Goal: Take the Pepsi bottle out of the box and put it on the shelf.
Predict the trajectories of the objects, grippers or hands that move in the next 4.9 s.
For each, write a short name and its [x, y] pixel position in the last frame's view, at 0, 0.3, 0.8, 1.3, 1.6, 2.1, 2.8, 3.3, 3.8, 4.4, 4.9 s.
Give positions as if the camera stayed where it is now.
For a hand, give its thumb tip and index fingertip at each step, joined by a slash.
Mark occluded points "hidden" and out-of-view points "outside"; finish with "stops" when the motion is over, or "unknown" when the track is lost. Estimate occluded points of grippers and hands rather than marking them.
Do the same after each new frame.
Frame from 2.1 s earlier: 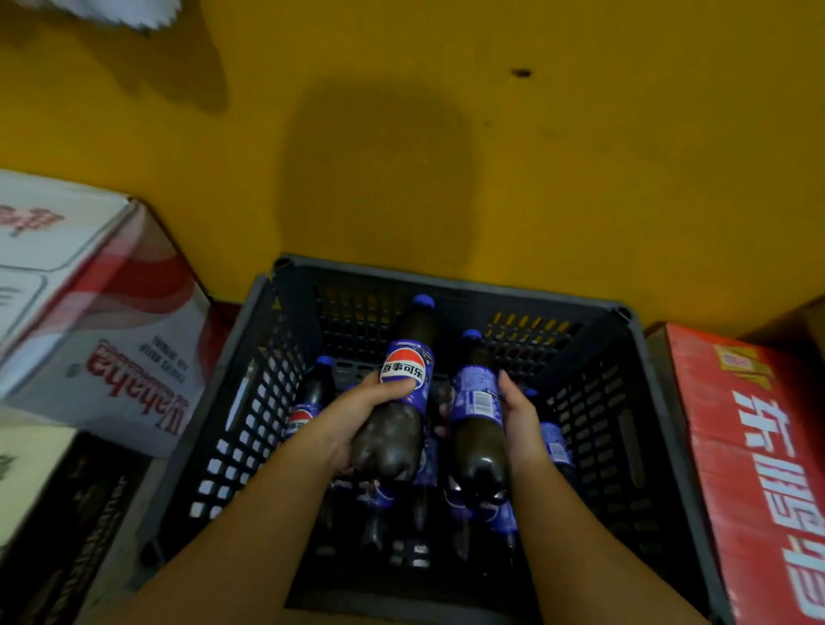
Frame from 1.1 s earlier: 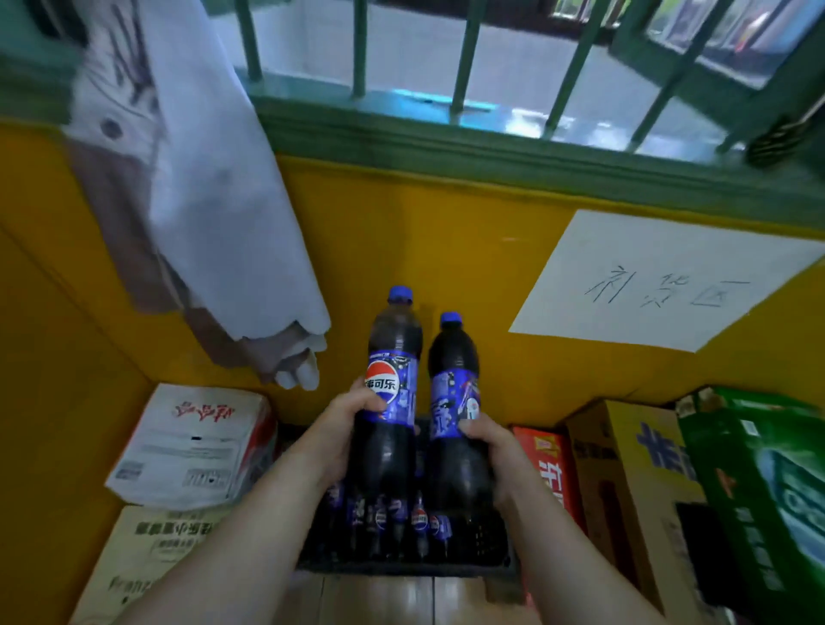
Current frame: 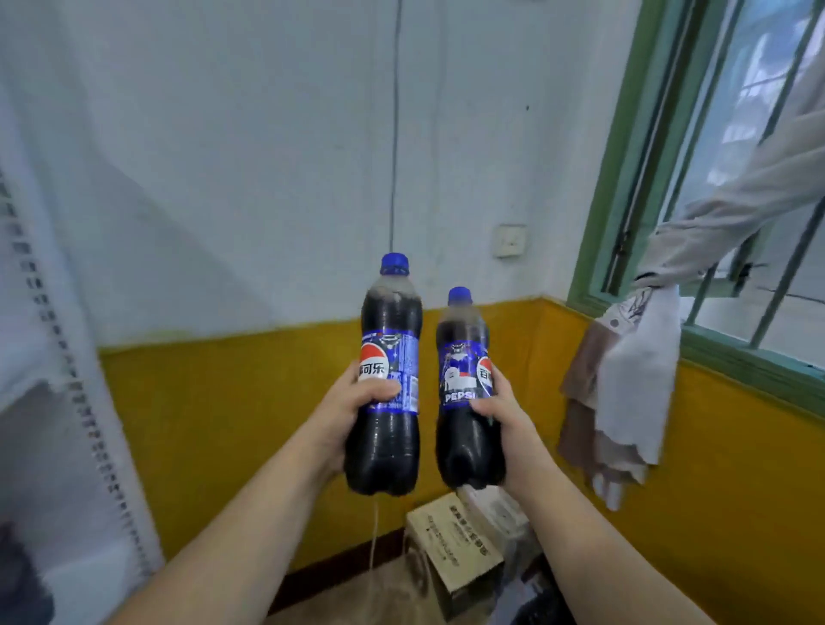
Pepsi bottle with blue cap: [388, 376] outside hidden hidden hidden hidden outside hidden hidden hidden hidden
Pepsi bottle with blue cap: [465, 388] [135, 328] outside outside outside outside outside outside outside hidden hidden
left hand: [403, 399]/[403, 372] outside/[41, 321] outside unknown
right hand: [461, 414]/[469, 360] [109, 384]/[205, 272] outside outside outside outside outside outside unknown

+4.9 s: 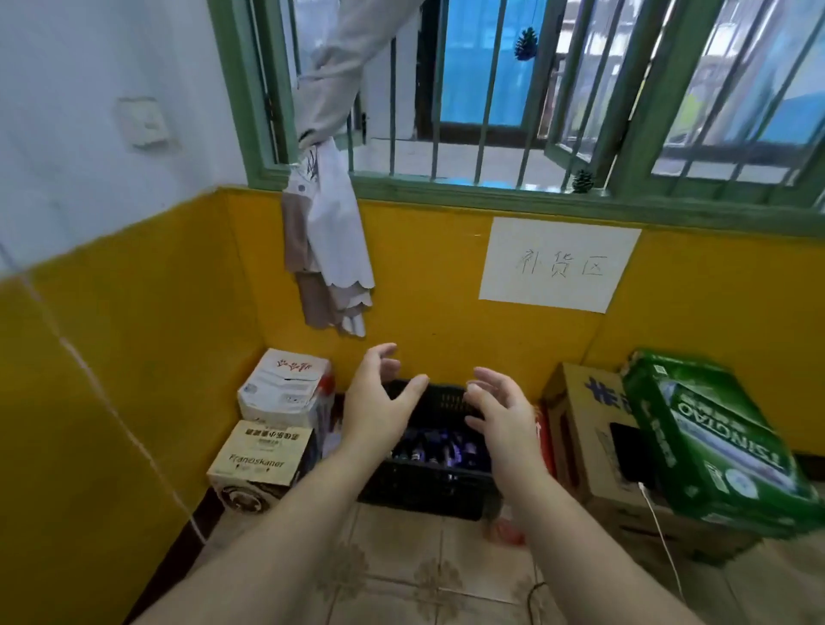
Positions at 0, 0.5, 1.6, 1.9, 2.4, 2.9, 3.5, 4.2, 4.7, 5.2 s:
Pepsi bottle with blue cap: hidden [402, 460] [402, 460] [402, 460] [401, 461] [403, 460] [403, 447] [404, 367] [399, 290] [365, 230]
Pepsi bottle with blue cap: hidden [418, 457] [418, 457] [418, 457] [417, 461] [418, 458] [426, 441] [435, 381] [434, 312] [411, 235]
left hand: [422, 371]/[398, 341] [430, 317]/[415, 304] [408, 433]/[396, 425] [407, 457]/[397, 449] [405, 469]/[392, 448] [407, 470]/[393, 450] [411, 450]/[401, 447] [409, 367]/[410, 373] [410, 295]/[395, 279] [384, 243]/[354, 210]
right hand: [469, 384]/[470, 367] [461, 320]/[461, 313] [424, 439]/[431, 439] [418, 444]/[427, 443] [413, 441]/[421, 447] [410, 440]/[425, 438] [424, 425]/[434, 425] [437, 369]/[430, 373] [423, 293]/[439, 307] [402, 243]/[417, 206]

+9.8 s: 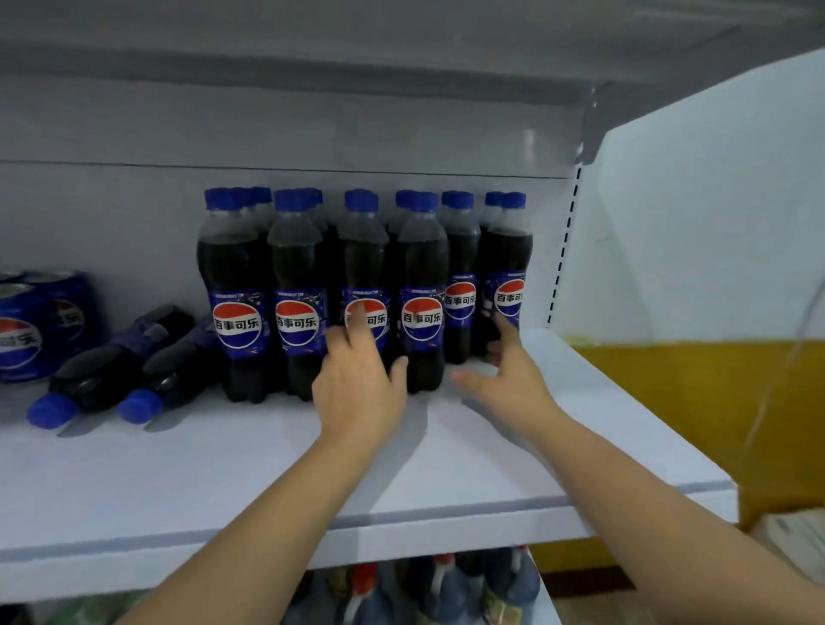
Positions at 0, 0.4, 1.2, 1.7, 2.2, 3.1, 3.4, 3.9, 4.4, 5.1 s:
left hand: [402, 351]/[354, 297] [753, 431]/[679, 357] outside outside outside outside outside outside outside outside
right hand: [451, 375]/[486, 311] [732, 437]/[775, 380] outside outside outside outside outside outside outside outside

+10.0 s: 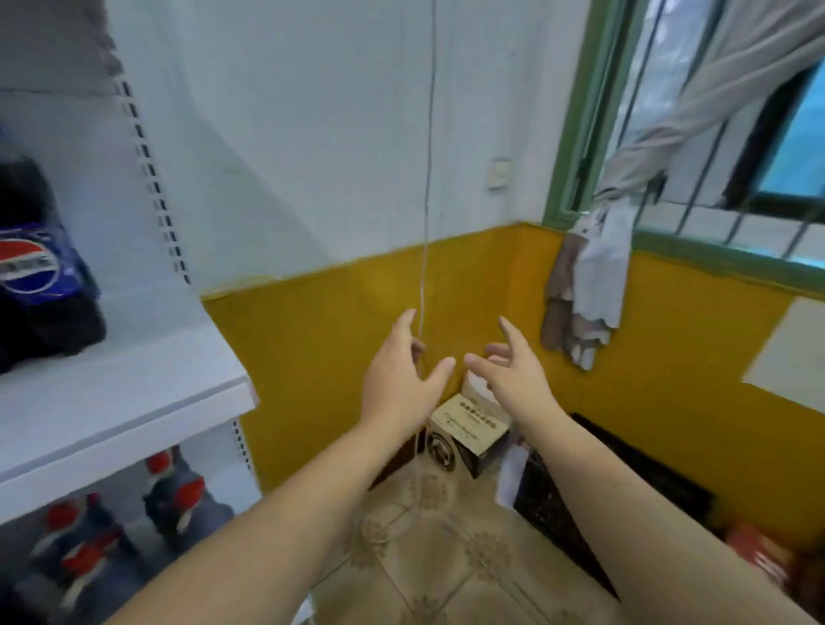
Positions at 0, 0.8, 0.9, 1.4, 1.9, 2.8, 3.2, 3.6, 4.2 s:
Pepsi bottle with blue cap: hidden [622, 530] [622, 530] [622, 530] [622, 530] [607, 542] [611, 502] [637, 460] [671, 337]
Pepsi bottle with blue cap: hidden [642, 535] [642, 535] [642, 535] [642, 535] [636, 543] [644, 530] [666, 479] [717, 351]
left hand: [453, 352]/[411, 300] [687, 383]/[667, 360] [681, 375]/[666, 359] [647, 425]/[640, 420] [617, 519]/[609, 515] [619, 545]/[604, 534] [619, 510]/[615, 502] [645, 460]/[638, 454] [676, 335]/[682, 348]
right hand: [464, 349]/[503, 312] [725, 403]/[750, 398] [716, 399]/[742, 398] [678, 459]/[699, 466] [637, 536]/[649, 537] [624, 545]/[637, 552] [632, 526]/[634, 535] [654, 476]/[657, 483] [711, 346]/[702, 357]

